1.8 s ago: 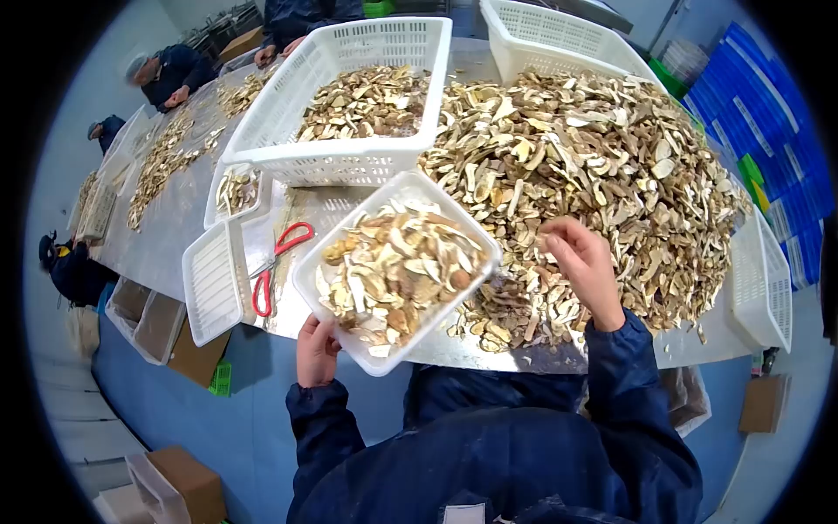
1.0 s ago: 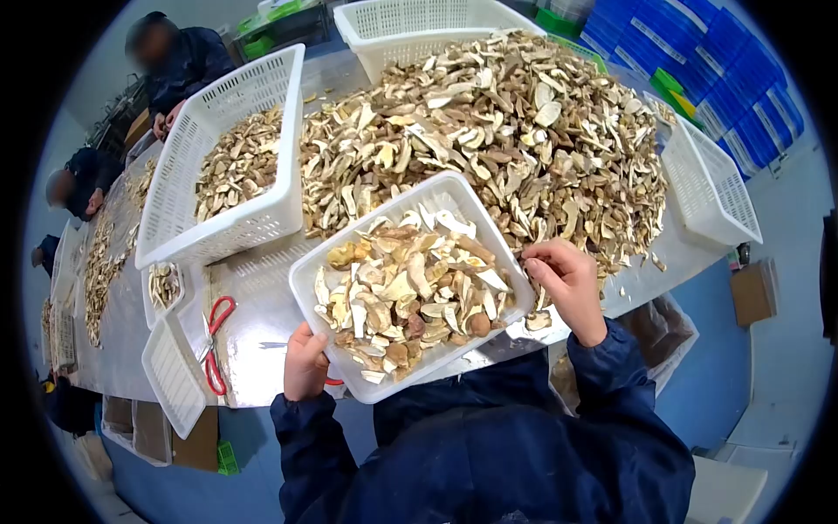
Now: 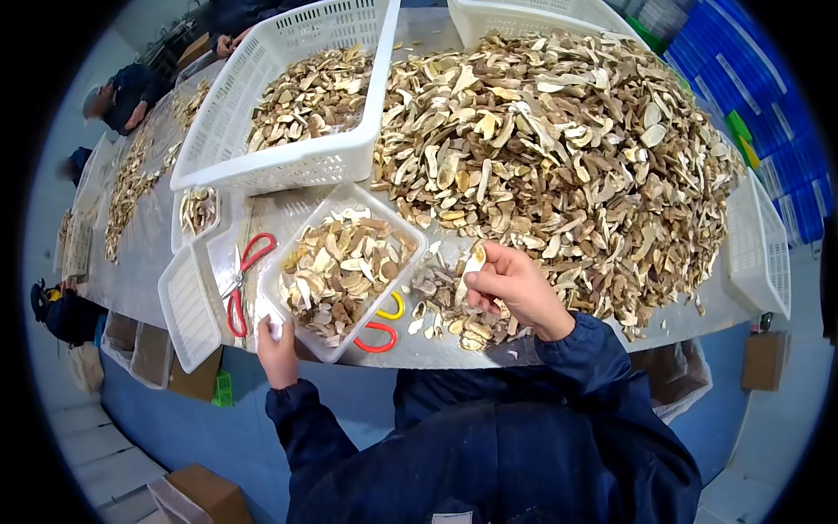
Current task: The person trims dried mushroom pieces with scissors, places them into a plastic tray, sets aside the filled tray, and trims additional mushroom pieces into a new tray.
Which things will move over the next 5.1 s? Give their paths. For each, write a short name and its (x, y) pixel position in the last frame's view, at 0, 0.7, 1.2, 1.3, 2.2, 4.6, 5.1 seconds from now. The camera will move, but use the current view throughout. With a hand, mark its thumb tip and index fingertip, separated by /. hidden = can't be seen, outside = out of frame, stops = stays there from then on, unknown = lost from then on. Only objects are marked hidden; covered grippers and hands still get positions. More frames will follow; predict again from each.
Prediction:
white plastic tray: (343, 272) (332, 274) (332, 274) (335, 272) (578, 295) hidden hidden
yellowish dried mushroom slice: (475, 258) (490, 342) hidden hidden hidden hidden hidden
left hand: (284, 324)/(268, 313) (486, 355)/(480, 356) (386, 275)/(377, 248) (349, 288)/(330, 252) (279, 310)/(277, 287) unknown
right hand: (467, 275)/(463, 273) (490, 348)/(494, 357) (442, 268)/(458, 269) (418, 234)/(432, 232) (650, 292)/(642, 286) unknown

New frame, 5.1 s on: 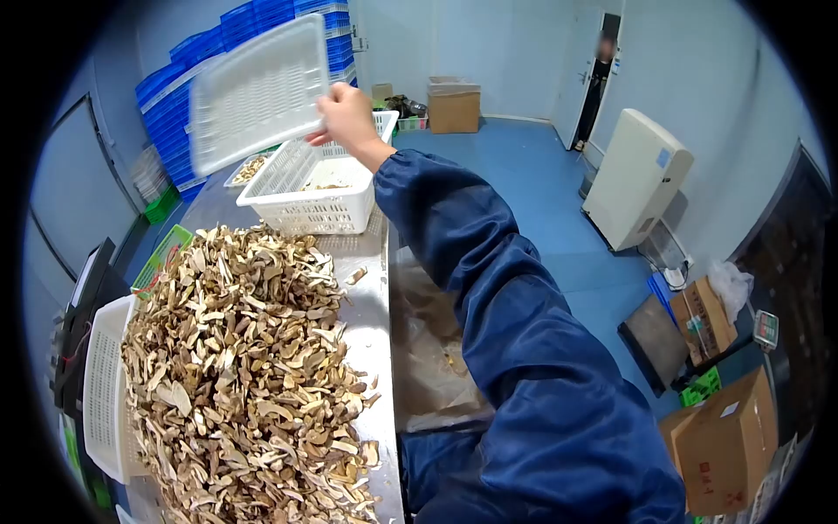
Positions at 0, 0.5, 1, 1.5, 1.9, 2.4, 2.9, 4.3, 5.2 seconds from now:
scissors with red and yellow handles: outside outside outside outside outside outside (342, 452) (358, 480) (357, 484)

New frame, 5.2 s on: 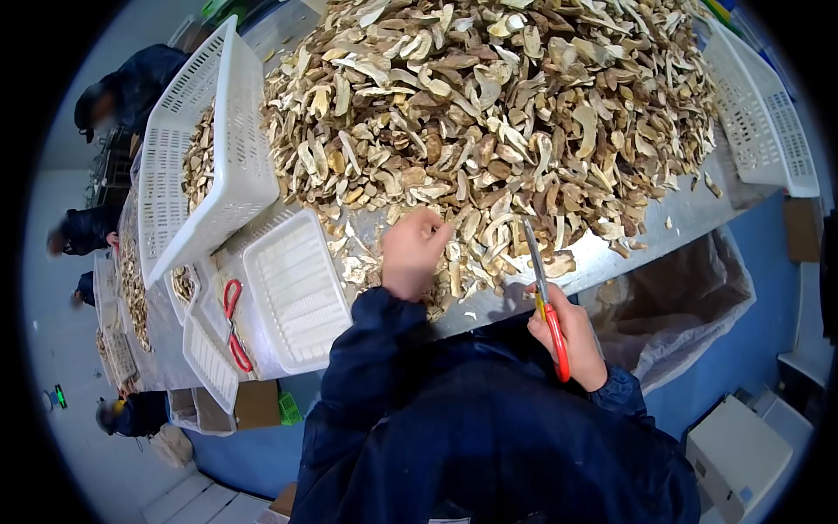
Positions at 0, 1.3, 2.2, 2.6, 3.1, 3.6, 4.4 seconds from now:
scissors with red and yellow handles: (546, 301) (546, 303) (501, 309) (489, 317) (538, 293) stops
small dried mushroom piece: hidden (428, 216) (445, 277) (435, 283) hidden hidden hidden
left hand: (443, 226)/(436, 226) (427, 222)/(419, 210) (444, 281)/(455, 288) (433, 288)/(445, 299) (424, 247)/(424, 237) (423, 242)/(421, 228) (395, 247)/(402, 232)
right hand: (522, 324)/(537, 290) (521, 327)/(534, 285) (488, 343)/(515, 284) (476, 340)/(501, 295) (512, 315)/(530, 292) stops

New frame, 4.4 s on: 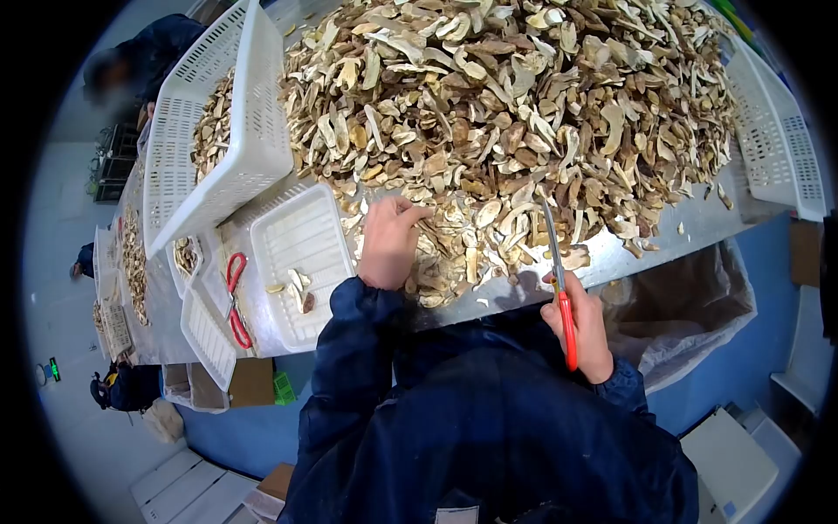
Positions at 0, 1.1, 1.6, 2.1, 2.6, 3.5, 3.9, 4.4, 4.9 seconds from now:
scissors with red and yellow handles: (560, 283) (553, 281) (559, 285) (557, 283) (506, 306) (522, 290) (526, 287) (506, 299) (504, 301)
thin dried mushroom piece: hidden hidden hidden (405, 183) (452, 244) hidden hidden hidden hidden
pale oblong mushroom slice: hidden hidden hidden hidden hidden hidden (423, 190) (429, 222) (424, 248)
left hand: (413, 227)/(421, 213) (421, 231)/(428, 219) (439, 177)/(427, 158) (395, 195)/(403, 184) (441, 251)/(447, 249) (424, 192)/(416, 182) (420, 196)/(428, 188) (431, 222)/(428, 216) (414, 251)/(428, 239)
right hand: (535, 307)/(551, 281) (529, 305)/(545, 275) (535, 310)/(552, 278) (530, 308)/(549, 274) (490, 334)/(500, 291) (531, 291)/(493, 303) (528, 293)/(496, 297) (488, 325)/(504, 288) (489, 332)/(498, 307)

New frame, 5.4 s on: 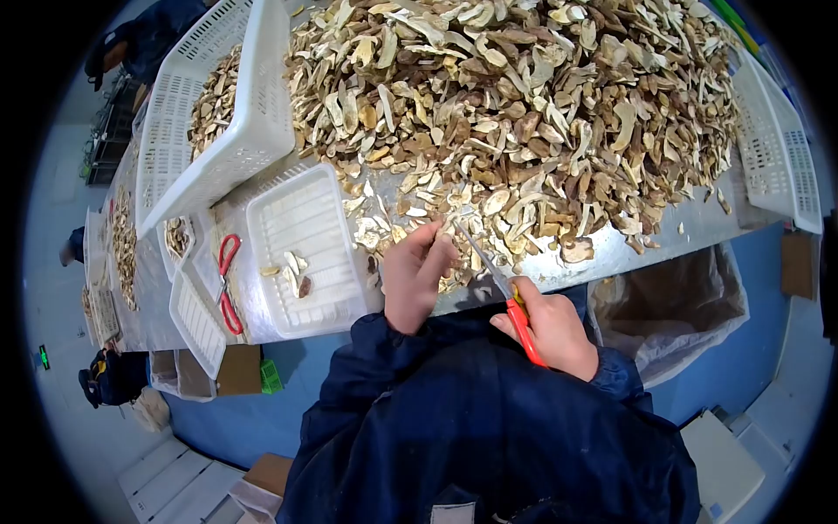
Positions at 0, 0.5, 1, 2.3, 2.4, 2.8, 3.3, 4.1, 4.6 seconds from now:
scissors with red and yellow handles: (509, 297) (506, 298) (508, 299) (559, 274) (574, 269) (573, 281) (543, 276) (538, 283) (544, 284)
pale oblong mushroom slice: (445, 227) (443, 224) (439, 230) (306, 220) stops
left hand: (445, 237)/(454, 229) (444, 242)/(447, 230) (436, 240)/(448, 239) (345, 241)/(341, 217) (416, 228)/(418, 208) (485, 215)/(483, 191) (435, 215)/(438, 194) (388, 187)/(412, 175) (428, 169)/(429, 153)
right hand: (492, 321)/(516, 288) (491, 324)/(515, 298) (489, 322)/(518, 297) (532, 293)/(550, 271) (545, 288)/(560, 266) (548, 298)/(563, 276) (521, 301)/(539, 273) (516, 306)/(536, 271) (524, 309)/(543, 272)

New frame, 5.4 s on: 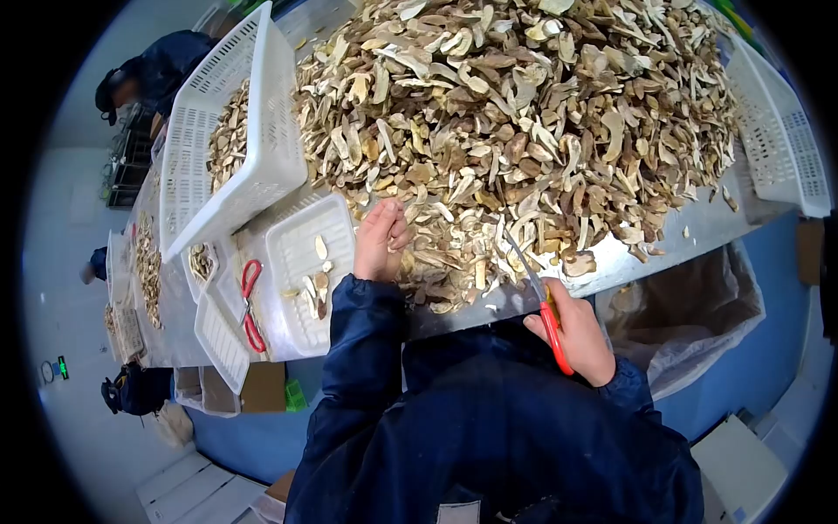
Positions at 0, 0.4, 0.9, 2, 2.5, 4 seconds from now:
left hand: (397, 205)/(403, 203) (399, 239)/(389, 230) (396, 236)/(393, 230) (420, 239)/(416, 230) (364, 256)/(356, 256) (428, 210)/(429, 213)
right hand: (522, 323)/(542, 287) (521, 326)/(540, 289) (519, 326)/(538, 289) (515, 331)/(533, 289) (520, 328)/(538, 285) (538, 320)/(557, 282)

